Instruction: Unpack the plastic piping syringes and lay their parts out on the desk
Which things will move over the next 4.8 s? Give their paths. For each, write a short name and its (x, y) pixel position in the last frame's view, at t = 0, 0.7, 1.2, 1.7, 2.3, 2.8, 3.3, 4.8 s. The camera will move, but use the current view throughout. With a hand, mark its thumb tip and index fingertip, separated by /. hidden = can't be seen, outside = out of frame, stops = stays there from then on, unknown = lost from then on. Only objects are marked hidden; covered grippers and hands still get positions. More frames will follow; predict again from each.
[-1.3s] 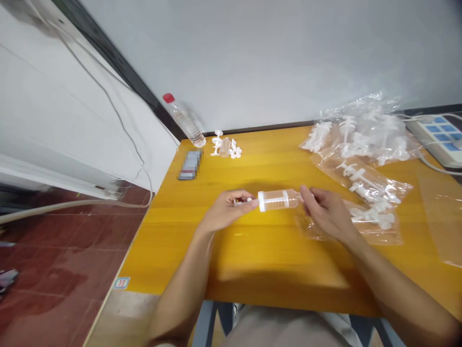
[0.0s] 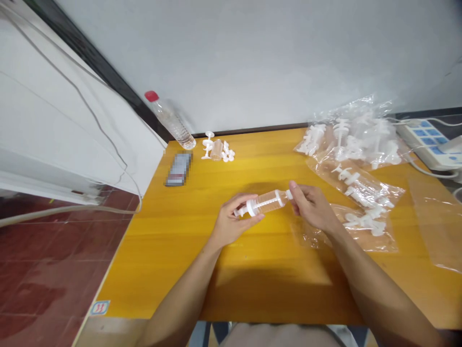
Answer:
clear syringe barrel: (269, 201) (261, 200) (243, 185) (242, 182) (249, 182) (255, 181) (267, 161) (246, 137)
white syringe plunger with cap: (251, 207) (245, 212) (230, 199) (230, 192) (237, 193) (243, 194) hidden hidden
white piping nozzle: (289, 195) (283, 186) (277, 157) (252, 138) (251, 141) (251, 141) (251, 141) hidden
left hand: (264, 217)/(257, 198) (248, 199)/(254, 209) (231, 188)/(238, 196) (230, 185)/(236, 193) (249, 194)/(241, 186) (259, 193)/(256, 195) unknown
right hand: (286, 184)/(300, 204) (280, 193)/(277, 191) (268, 160)/(270, 156) (252, 143)/(252, 141) (253, 171)/(256, 181) (251, 174)/(253, 179) (259, 152)/(267, 160) (252, 141)/(253, 139)

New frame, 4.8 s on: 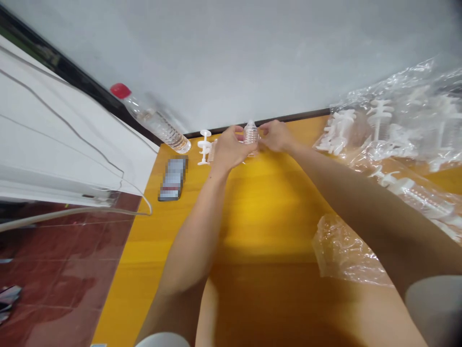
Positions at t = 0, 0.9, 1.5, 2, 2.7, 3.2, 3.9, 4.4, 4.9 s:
clear plastic bag: (346, 253) (346, 253) (346, 253) (356, 264) (324, 234) (319, 236) (341, 232) stops
white piping nozzle: hidden hidden hidden hidden hidden hidden (266, 155) (268, 144) (268, 144)
left hand: (254, 146)/(244, 133) (262, 146)/(245, 134) (292, 227)/(287, 223) (327, 273)/(319, 267) (273, 246)/(274, 231) (281, 255)/(282, 243) (259, 157)/(263, 154) (268, 153)/(267, 148) (287, 239)/(288, 232)
right hand: (258, 139)/(259, 136) (261, 138)/(260, 134) (360, 190)/(359, 172) (418, 303)/(429, 274) (391, 228)/(391, 204) (380, 229)/(382, 217) (302, 246)/(290, 230) (303, 241)/(294, 221) (304, 237)/(295, 219)

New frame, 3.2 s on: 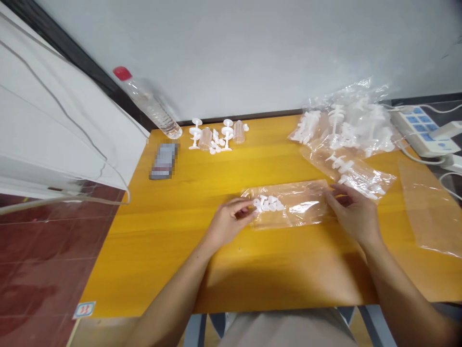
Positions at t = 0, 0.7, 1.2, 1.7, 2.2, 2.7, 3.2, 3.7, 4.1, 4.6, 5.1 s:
clear plastic bag: (287, 204) (303, 200) stops
white piping nozzle: hidden hidden hidden (264, 201) (251, 135) stops
long white piping nozzle: hidden hidden hidden hidden hidden (268, 202) (265, 212) (265, 217) (251, 134) (253, 136) (255, 137)
left hand: (256, 214)/(257, 207) (242, 139)/(246, 139) (249, 137)/(249, 134) (262, 205)/(264, 201) (252, 138)/(250, 136) (258, 207)/(260, 207) (256, 204)/(257, 201) (257, 216)/(262, 212) (252, 138)/(251, 140) (255, 136)/(252, 133) (254, 156)/(250, 154)
right hand: (327, 193)/(331, 187) (272, 207)/(265, 198) (274, 205)/(268, 191) (274, 202)/(269, 190) (275, 202)/(270, 191) (278, 199)/(270, 190) stops

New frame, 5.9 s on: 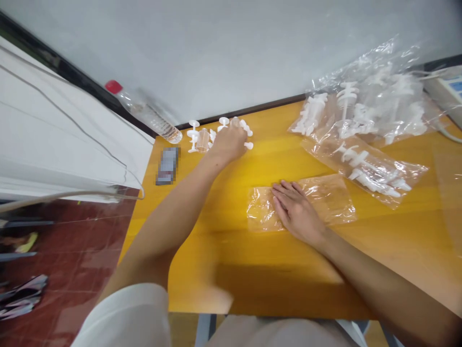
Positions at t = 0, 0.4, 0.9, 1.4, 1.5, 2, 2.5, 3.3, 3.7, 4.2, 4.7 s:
clear plastic bag: (307, 201) (307, 201) (307, 201) (307, 201) (307, 201) (307, 201) (307, 201) (307, 201) (307, 201) (306, 201) (298, 204)
white piping nozzle: (249, 146) (254, 137) stops
white piping nozzle: hidden hidden (275, 200) (236, 171) (240, 159) (247, 139) stops
white piping nozzle: hidden hidden (276, 208) (276, 208) (276, 208) (276, 208) (269, 206) (243, 144) stops
left hand: (240, 146)/(243, 143) (240, 148)/(243, 142) (267, 205)/(269, 200) (241, 178)/(242, 172) (243, 164)/(244, 161) (248, 141)/(249, 135) (276, 213)/(274, 213) (245, 146)/(242, 144) (244, 146)/(241, 145) (279, 217)/(281, 209) (280, 221)/(284, 215)
right hand: (277, 201)/(269, 192) (278, 200)/(269, 191) (281, 199)/(271, 186) (281, 199)/(271, 187) (282, 199)/(271, 187) (284, 198)/(272, 187) (283, 198)/(271, 185) (282, 197)/(272, 187) (287, 197)/(275, 184) (284, 198)/(272, 186) (294, 184)/(288, 176)

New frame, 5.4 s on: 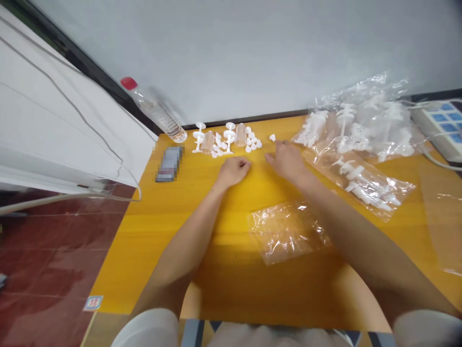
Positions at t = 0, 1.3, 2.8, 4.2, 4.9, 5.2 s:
clear plastic bag: (290, 231) (290, 231) hidden (438, 214) stops
white piping nozzle: (273, 138) (255, 151) stops
clear plastic bag with nozzles: (367, 185) (367, 185) (367, 185) (286, 216) (298, 217) (298, 219)
clear piping syringe with white plunger: (366, 180) (366, 180) (366, 180) (288, 217) (297, 213) (296, 215)
bagged piping syringe set: (312, 128) (312, 128) (312, 128) (312, 128) (319, 130) (322, 131)
left hand: (250, 165)/(248, 172) (250, 177)/(252, 178) (305, 171)/(296, 160) (267, 223)/(269, 210) (266, 223)/(266, 223) (266, 225)/(268, 220)
right hand: (268, 157)/(273, 148) (254, 155)/(261, 144) unknown

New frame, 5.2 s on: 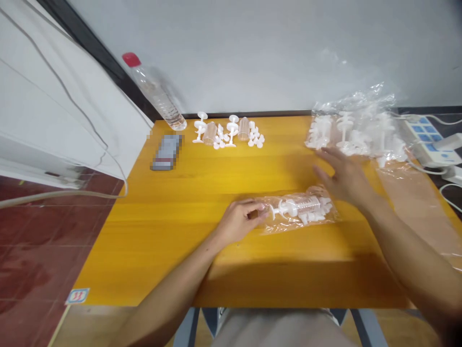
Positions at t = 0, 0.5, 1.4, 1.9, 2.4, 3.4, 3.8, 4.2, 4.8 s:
clear plastic bag with nozzles: (297, 210) (291, 210) (297, 186) (313, 185) (334, 185) stops
clear piping syringe with white plunger: (297, 206) (297, 206) (360, 190) (266, 171) (272, 189) (259, 194) (255, 189) (255, 191) (252, 189)
left hand: (268, 215)/(270, 211) (276, 216)/(277, 212) (360, 126)/(350, 107) (203, 140)/(198, 136) (226, 172)/(219, 172) (253, 186)/(248, 189) (251, 195)/(244, 184) (250, 196)/(244, 186) (245, 196)/(240, 184)
right hand: (315, 168)/(313, 154) (322, 186)/(312, 192) (352, 178)/(336, 197) (361, 174)/(353, 195) (305, 180)/(299, 202) (283, 186)/(289, 201) (283, 182)/(286, 203) (282, 183)/(286, 206) (278, 187)/(278, 203)

